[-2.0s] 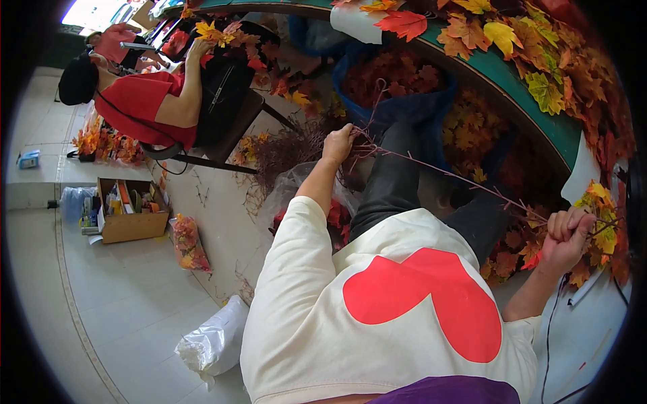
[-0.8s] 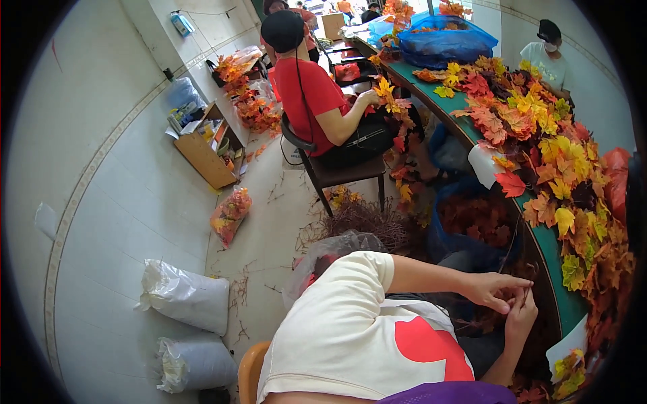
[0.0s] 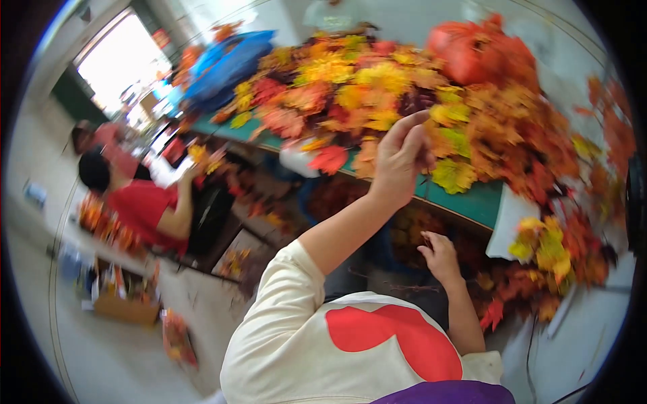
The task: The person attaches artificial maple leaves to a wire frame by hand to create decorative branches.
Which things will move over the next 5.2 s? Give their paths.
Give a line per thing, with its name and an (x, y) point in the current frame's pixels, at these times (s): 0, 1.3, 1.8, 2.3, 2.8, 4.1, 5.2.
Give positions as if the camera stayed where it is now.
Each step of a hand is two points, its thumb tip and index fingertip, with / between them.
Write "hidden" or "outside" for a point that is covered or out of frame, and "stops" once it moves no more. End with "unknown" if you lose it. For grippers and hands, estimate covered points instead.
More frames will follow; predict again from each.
brown wire branch frame: (404, 275) (453, 230) (452, 233) (456, 233) (447, 236) (426, 236) (438, 234)
salmon-orange maple leaf sprig: hidden (548, 181) (545, 187) (482, 221) (459, 245) (452, 221) (460, 191)
left hand: (420, 128)/(428, 119) (458, 203)/(461, 202) (451, 208)/(454, 204) (460, 196)/(463, 191) (452, 208)/(456, 203) (430, 213)/(431, 206) (433, 198)/(432, 194)
right hand: (424, 247)/(428, 234) (536, 194)/(538, 189) (557, 174)/(560, 179) (494, 210)/(500, 215) (465, 225)/(469, 222) (458, 188)/(461, 188) (525, 137)/(523, 132)

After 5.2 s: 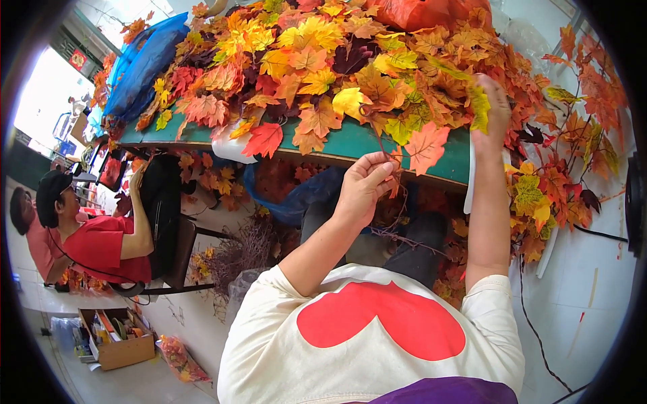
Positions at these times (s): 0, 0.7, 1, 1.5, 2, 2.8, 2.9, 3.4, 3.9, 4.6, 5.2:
brown wire branch frame: (402, 202) (401, 210) (403, 214) (399, 209) (405, 188) (410, 189) (408, 190) (409, 189) (414, 192) (411, 195) (357, 204)
salmon-orange maple leaf sprig: (420, 150) (428, 144) (424, 137) (423, 141) (434, 147) (444, 163) (444, 166) (448, 170) (450, 174) (438, 155) (377, 128)
yellow-green maple leaf sprig: (470, 93) (430, 204) (422, 198) (416, 204) (414, 208) (413, 214) (413, 215) (414, 216) (421, 221) (418, 199) (378, 178)
left hand: (387, 163)/(385, 157) (396, 153)/(395, 153) (395, 152)/(397, 151) (391, 161)/(396, 162) (400, 167)/(404, 168) (408, 178)/(412, 178) (408, 179)/(413, 180) (407, 178)/(413, 179) (410, 184)/(416, 182) (403, 183)/(401, 173) (355, 192)/(360, 191)
right hand: (485, 79)/(482, 73) (427, 162)/(432, 158) (414, 170)/(420, 165) (415, 176)/(416, 172) (415, 182)/(420, 176) (417, 187)/(422, 184) (418, 189)/(422, 185) (417, 191)/(421, 187) (419, 190)/(419, 186) (420, 168)/(417, 171) (419, 89)/(418, 91)

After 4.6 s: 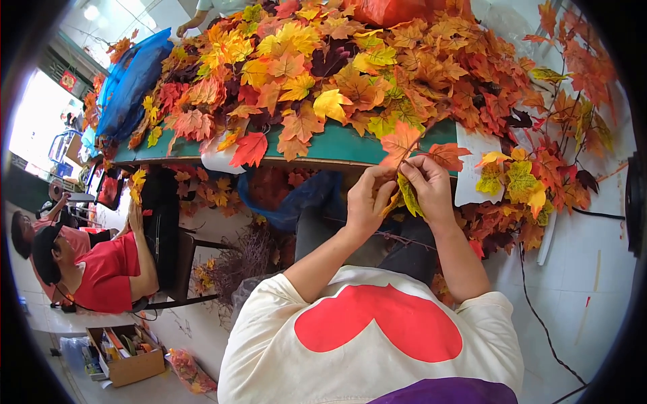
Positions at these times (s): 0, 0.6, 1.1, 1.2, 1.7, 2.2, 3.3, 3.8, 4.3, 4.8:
brown wire branch frame: (398, 192) (345, 205) (344, 195) (343, 194) (370, 197) (392, 195) (402, 194) (408, 192) (409, 192) (415, 194)
salmon-orange maple leaf sprig: (423, 149) (358, 128) (353, 135) (352, 133) (360, 122) (372, 126) (397, 150) (403, 156) (403, 158) (403, 167)
yellow-green maple leaf sprig: (406, 196) (363, 177) (365, 183) (364, 180) (379, 155) (397, 159) (405, 175) (408, 177) (411, 175) (408, 180)
amber-orange maple leaf sprig: hidden hidden (388, 81) (394, 76) (470, 115) (405, 222) (402, 234) (407, 237) (413, 237) (413, 242)
left hand: (390, 181)/(387, 171) (342, 193)/(346, 192) (339, 196)/(345, 195) (340, 193)/(347, 190) (354, 166)/(369, 156) (383, 178)/(389, 173) (400, 198)/(402, 196) (407, 202)/(409, 200) (407, 203)/(412, 202) (404, 208)/(409, 202)
right hand: (405, 165)/(403, 167) (400, 84)/(400, 87) (381, 68)/(386, 68) (385, 54)/(388, 52) (475, 83)/(469, 75) (413, 201)/(412, 192) (406, 209)/(409, 204) (408, 212)/(410, 207) stops

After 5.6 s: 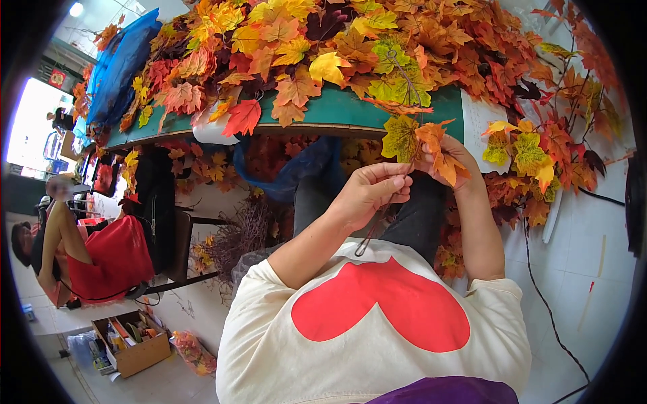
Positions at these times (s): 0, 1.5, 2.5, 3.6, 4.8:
brown wire branch frame: (389, 202) (368, 202) (386, 187) (393, 191) (399, 186)
salmon-orange maple leaf sprig: (399, 107) (364, 154) (384, 146) (376, 147) (377, 144)
yellow-green maple leaf sprig: (401, 138) (389, 165) (381, 145) (375, 150) (380, 148)
amber-orange maple leaf sprig: (439, 151) (374, 115) (398, 106) stops
red-orange speckled maple leaf sprig: hidden hidden (506, 42) (415, 208) (408, 212)
left hand: (400, 176)/(408, 166) (364, 174)/(374, 169) (379, 147)/(387, 143) (390, 165)/(398, 159) (395, 170)/(401, 164)
right hand: (440, 135)/(422, 131) (388, 141)/(383, 132) (516, 54)/(520, 59) (411, 176)/(415, 173) (411, 174)/(413, 173)

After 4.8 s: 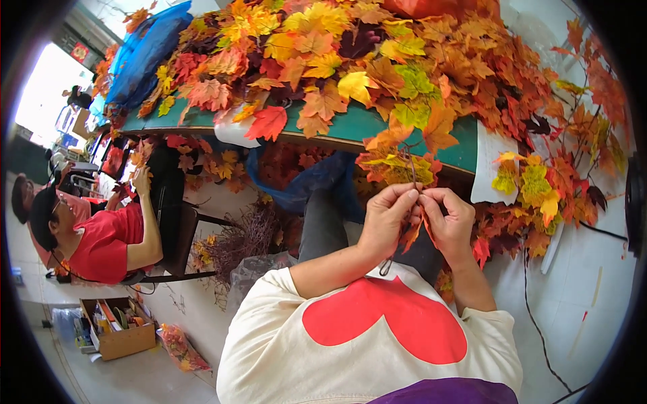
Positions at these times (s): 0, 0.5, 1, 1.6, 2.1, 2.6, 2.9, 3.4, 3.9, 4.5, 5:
brown wire branch frame: (412, 207) (392, 201) (369, 197) (366, 196) (375, 200) (375, 200) (375, 199) (364, 189) (359, 181) (384, 189) (389, 200)
salmon-orange maple leaf sprig: (396, 165) (367, 167) (341, 167) (335, 165) (346, 167) (344, 168) (347, 170) (336, 165) (329, 161) (338, 168) (351, 167)
yellow-green maple leaf sprig: (398, 169) (374, 173) (351, 172) (345, 172) (356, 175) (352, 174) (358, 176) (344, 169) (332, 153) (356, 160) (355, 169)
amber-orange maple leaf sprig: (417, 131) (389, 144) (367, 142) (360, 144) (376, 148) (374, 151) (377, 152) (359, 142) (355, 130) (374, 136) (372, 139)
red-orange speckled maple leaf sprig: (419, 232) (408, 220) (391, 182) (385, 186) (397, 193) (395, 194) (397, 191) (384, 173) (376, 157) (406, 164) (391, 162)
golden-yellow maple leaf sprig: hidden hidden (351, 87) (351, 87) (357, 91) (365, 83) (357, 48) outside (465, 83) (396, 213) (398, 212)
left hand: (411, 192)/(417, 186) (389, 210)/(393, 207) (366, 194)/(370, 193) (363, 197)/(368, 194) (372, 201)/(377, 199) (371, 201)/(376, 200) (371, 201)/(376, 199) (360, 189)/(365, 186) (356, 167)/(360, 164) (383, 180)/(384, 177) (381, 181)/(385, 178)
right hand: (425, 197)/(427, 196) (401, 188)/(401, 188) (368, 77)/(370, 74) (326, 52)/(321, 45) (349, 83)/(359, 71) (358, 67)/(366, 66) (354, 35)/(362, 34) outside/(371, 1) (495, 59)/(490, 59) (395, 201)/(397, 194) (400, 196)/(399, 191)

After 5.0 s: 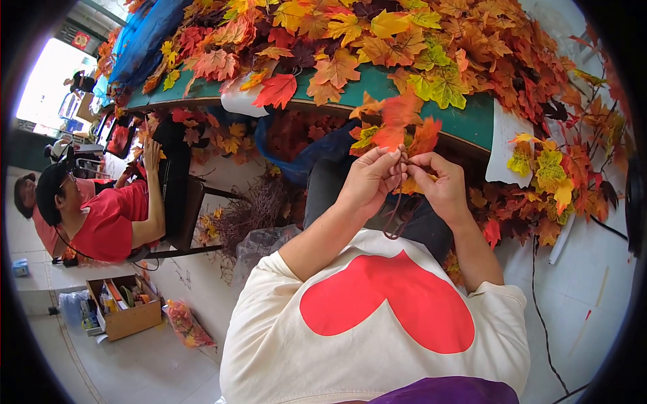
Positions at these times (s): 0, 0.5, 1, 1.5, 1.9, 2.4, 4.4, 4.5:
brown wire branch frame: (402, 172) (407, 173) (407, 180) (409, 183) (409, 185) (410, 183) (405, 175) (402, 170)
salmon-orange maple leaf sprig: (364, 135) (368, 134) (375, 135) (374, 139) (374, 145) hidden hidden hidden
yellow-green maple leaf sprig: (368, 137) (372, 136) (392, 137) (383, 140) (379, 145) (405, 140) (402, 142) (396, 139)
amber-orange maple leaf sprig: (387, 107) (389, 104) (399, 101) (391, 102) (388, 108) (382, 96) (375, 97) (373, 92)
red-orange speckled maple leaf sprig: (406, 132) (410, 136) (421, 153) (414, 154) (413, 156) (409, 151) (404, 149) (395, 141)
golden-yellow maple leaf sprig: (412, 184) (417, 185) (420, 197) (420, 202) (419, 206) (419, 205) (415, 197) (412, 189)
left hand: (395, 151)/(399, 149) (402, 155)/(402, 151) (404, 160)/(409, 159) (406, 165)/(410, 162) (406, 170)/(410, 168) (405, 172)/(408, 168) (403, 173)/(407, 166) (399, 171)/(403, 161)
right hand: (414, 168)/(414, 163) (418, 170)/(418, 164) (420, 173)/(417, 173) (421, 178)/(417, 179) (422, 182)/(417, 183) (424, 182)/(420, 183) (413, 177)/(410, 174) (409, 172)/(407, 169)

